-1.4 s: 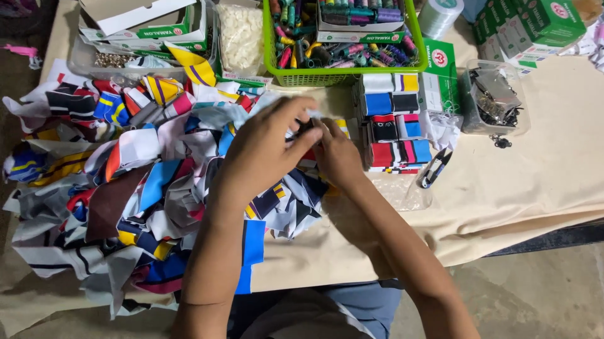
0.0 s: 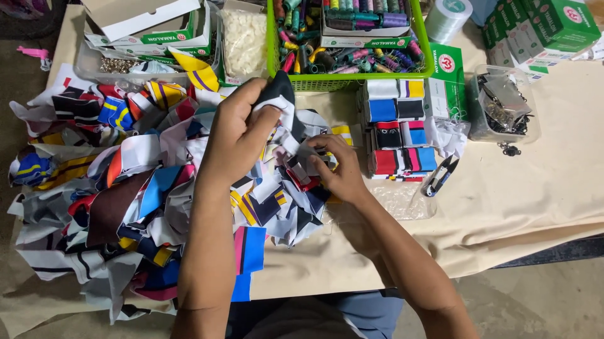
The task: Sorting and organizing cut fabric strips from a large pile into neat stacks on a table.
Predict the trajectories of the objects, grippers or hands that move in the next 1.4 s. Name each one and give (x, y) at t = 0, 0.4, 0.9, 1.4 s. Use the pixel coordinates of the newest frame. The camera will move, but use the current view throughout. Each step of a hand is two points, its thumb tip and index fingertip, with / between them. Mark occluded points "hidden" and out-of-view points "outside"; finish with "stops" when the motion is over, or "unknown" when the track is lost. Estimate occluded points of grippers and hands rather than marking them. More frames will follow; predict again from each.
black and white fabric piece: (279, 107) (291, 122) (298, 134) (289, 91)
left hand: (276, 110)/(284, 104) (298, 110)/(300, 111) (301, 110)/(302, 116) (281, 95)/(294, 104)

